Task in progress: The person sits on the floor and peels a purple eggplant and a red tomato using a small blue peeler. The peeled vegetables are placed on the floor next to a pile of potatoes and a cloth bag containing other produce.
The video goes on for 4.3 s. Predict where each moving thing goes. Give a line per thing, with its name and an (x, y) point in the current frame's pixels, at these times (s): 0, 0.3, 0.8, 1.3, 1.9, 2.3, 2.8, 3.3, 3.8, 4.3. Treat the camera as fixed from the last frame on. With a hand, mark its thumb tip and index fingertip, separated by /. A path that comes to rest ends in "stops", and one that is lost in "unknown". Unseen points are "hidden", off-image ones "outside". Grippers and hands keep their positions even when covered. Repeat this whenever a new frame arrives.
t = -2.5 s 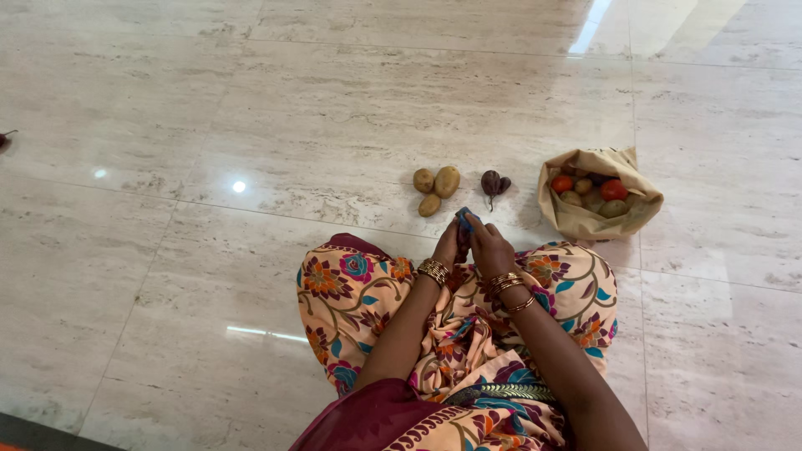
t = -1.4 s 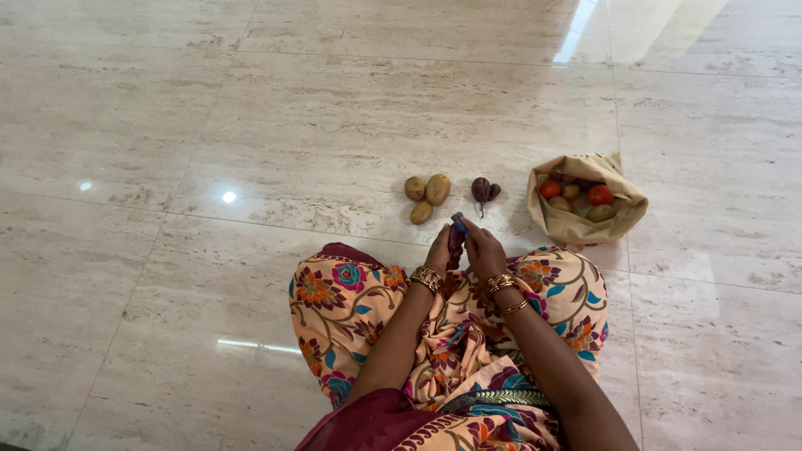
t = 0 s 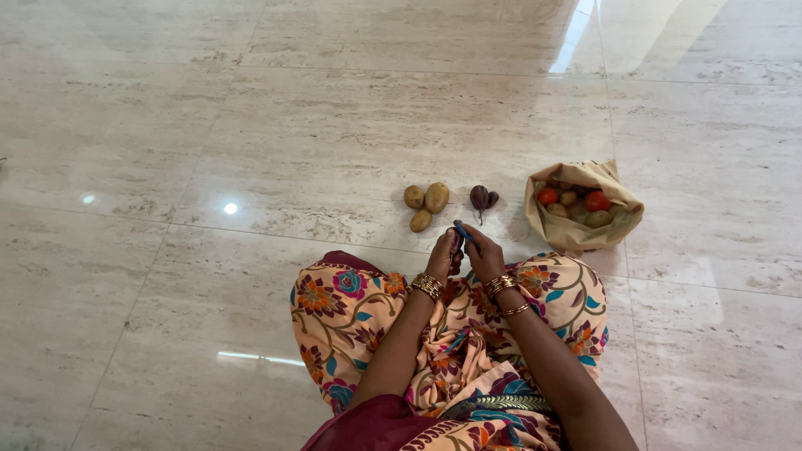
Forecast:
small purple eggplant: (456, 242) (450, 242) (456, 245) (448, 244) (457, 244) (447, 243) (453, 243) (442, 235) (453, 243) (440, 233)
small blue peeler: (461, 231) (455, 235) (460, 230) (452, 234) (466, 232) (452, 235) (462, 231) (447, 241) (460, 228) (446, 242)
left hand: (450, 226)/(455, 246) (439, 224)/(451, 244) (448, 228)/(458, 245) (438, 226)/(452, 242) (448, 231)/(461, 249) (436, 228)/(448, 244) (444, 231)/(453, 251) (428, 229)/(445, 236) (443, 231)/(455, 244) (425, 227)/(441, 233)
right hand: (468, 243)/(463, 223) (459, 254)/(453, 232) (466, 248)/(461, 226) (457, 254)/(449, 234) (471, 241)/(466, 225) (457, 255)/(447, 235) (465, 245)/(457, 228) (452, 258)/(441, 241) (467, 240)/(458, 222) (451, 257)/(440, 241)

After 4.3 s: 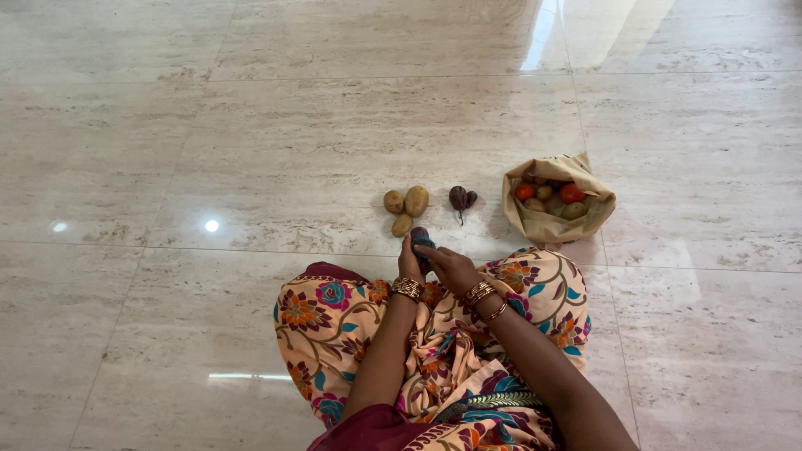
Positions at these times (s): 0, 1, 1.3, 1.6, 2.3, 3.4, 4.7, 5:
small purple eggplant: (420, 238) (423, 239) (423, 238) (435, 247) (430, 245) (425, 240) (431, 245) (432, 246)
small blue peeler: (425, 247) (428, 247) (425, 246) (441, 235) (433, 237) (425, 248) (436, 232) (438, 234)
left hand: (405, 234)/(421, 237) (409, 234)/(425, 237) (409, 234)/(426, 240) (425, 235)/(434, 255) (417, 225)/(434, 246) (410, 237)/(430, 245) (420, 234)/(434, 249) (421, 236)/(435, 246)
right hand: (431, 261)/(419, 246) (432, 261)/(420, 246) (433, 260)/(420, 246) (447, 245)/(439, 227) (439, 256)/(435, 240) (436, 261)/(425, 245) (444, 248)/(434, 231) (444, 250)/(435, 231)

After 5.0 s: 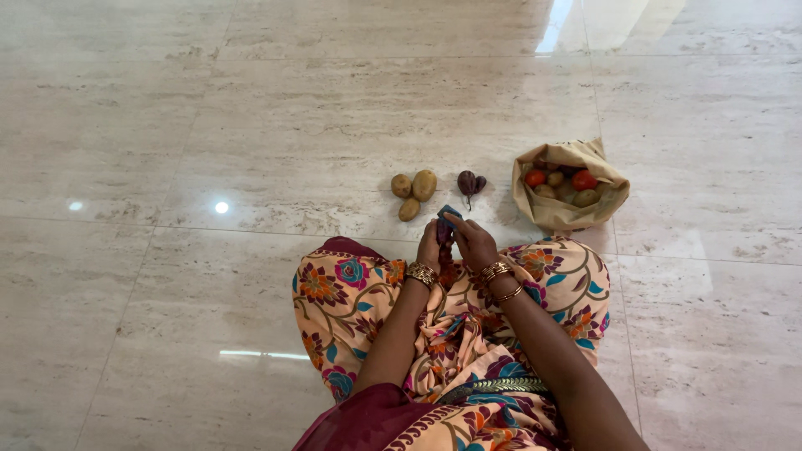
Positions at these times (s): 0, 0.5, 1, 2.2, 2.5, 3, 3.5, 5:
small blue peeler: (450, 215) (442, 230) (448, 224) (437, 235) (443, 224) (438, 230) (445, 222) (437, 232)
left hand: (432, 218)/(446, 228) (423, 221)/(441, 223) (434, 218)/(443, 233) (419, 221)/(438, 224) (428, 218)/(445, 237) (423, 219)/(441, 235) (430, 219)/(444, 238) (417, 224)/(435, 226)
right hand: (456, 232)/(447, 212) (448, 244)/(436, 227) (454, 236)/(450, 214) (441, 252)/(432, 234) (452, 241)/(446, 224) (447, 243)/(439, 226) (455, 236)/(447, 218) (447, 246)/(438, 227)

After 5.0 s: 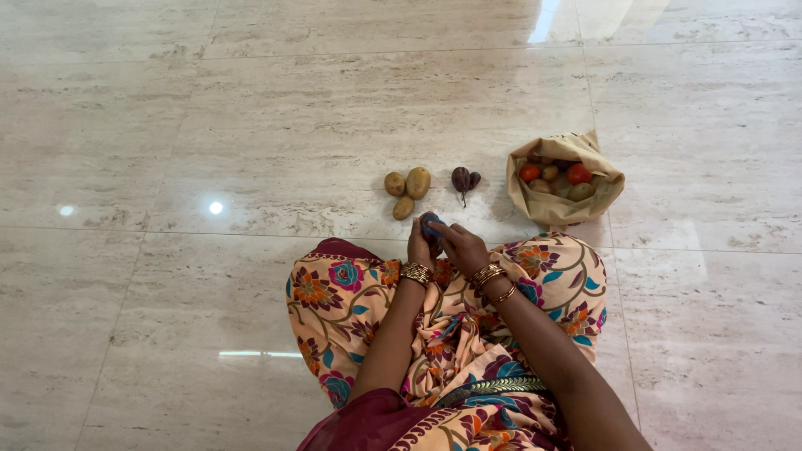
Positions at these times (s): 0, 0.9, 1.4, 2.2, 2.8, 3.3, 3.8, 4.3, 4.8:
small purple eggplant: (429, 223) (430, 225) (435, 227) (425, 226) (444, 230) (429, 225) (449, 231) (431, 225) (439, 236)
small blue peeler: (432, 227) (433, 231) (436, 228) (428, 234) (450, 218) (432, 232) (455, 215) (435, 226) (441, 222)
left hand: (412, 219)/(431, 220) (418, 217)/(435, 229) (422, 217)/(440, 234) (409, 221)/(429, 227) (438, 219)/(445, 232) (415, 219)/(435, 225) (438, 222)/(453, 237) (417, 221)/(436, 224) (428, 219)/(445, 230)
right hand: (442, 240)/(432, 222) (442, 241)/(432, 225) (445, 239)/(434, 224) (436, 246)/(425, 232) (455, 227)/(450, 212) (439, 244)/(429, 229) (462, 224)/(457, 208) (439, 240)/(433, 219) (447, 234)/(441, 218)

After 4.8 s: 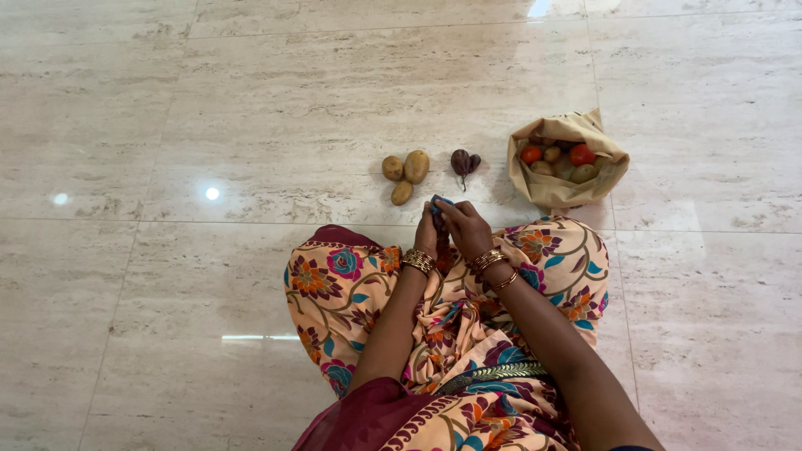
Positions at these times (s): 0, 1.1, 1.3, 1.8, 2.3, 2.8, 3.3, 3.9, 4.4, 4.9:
small purple eggplant: (437, 218) (429, 206) (440, 212) (428, 203) (435, 210) (434, 209) (428, 202) (437, 208) (425, 203) (442, 211)
right hand: (446, 217)/(439, 200) (444, 221)/(435, 208) (454, 209)/(452, 195) (441, 225)/(429, 207) (449, 217)/(439, 197) (442, 218)/(439, 195) (442, 225)/(429, 207) (448, 209)/(447, 190) (440, 225)/(429, 206) (456, 209)/(451, 189)

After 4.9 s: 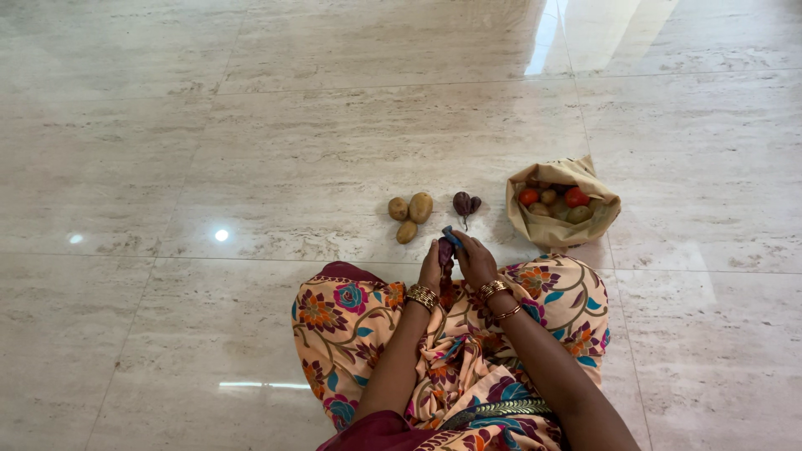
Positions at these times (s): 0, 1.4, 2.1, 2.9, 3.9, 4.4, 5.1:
small blue peeler: (451, 237) (438, 249) (441, 248) (450, 240) (442, 253) (456, 238) (443, 245)
right hand: (458, 248)/(453, 229) (445, 266)/(433, 252) (448, 264)/(439, 248) (455, 251)/(448, 234) (446, 269)/(436, 254) (461, 245)/(455, 231) (447, 261)/(438, 246)

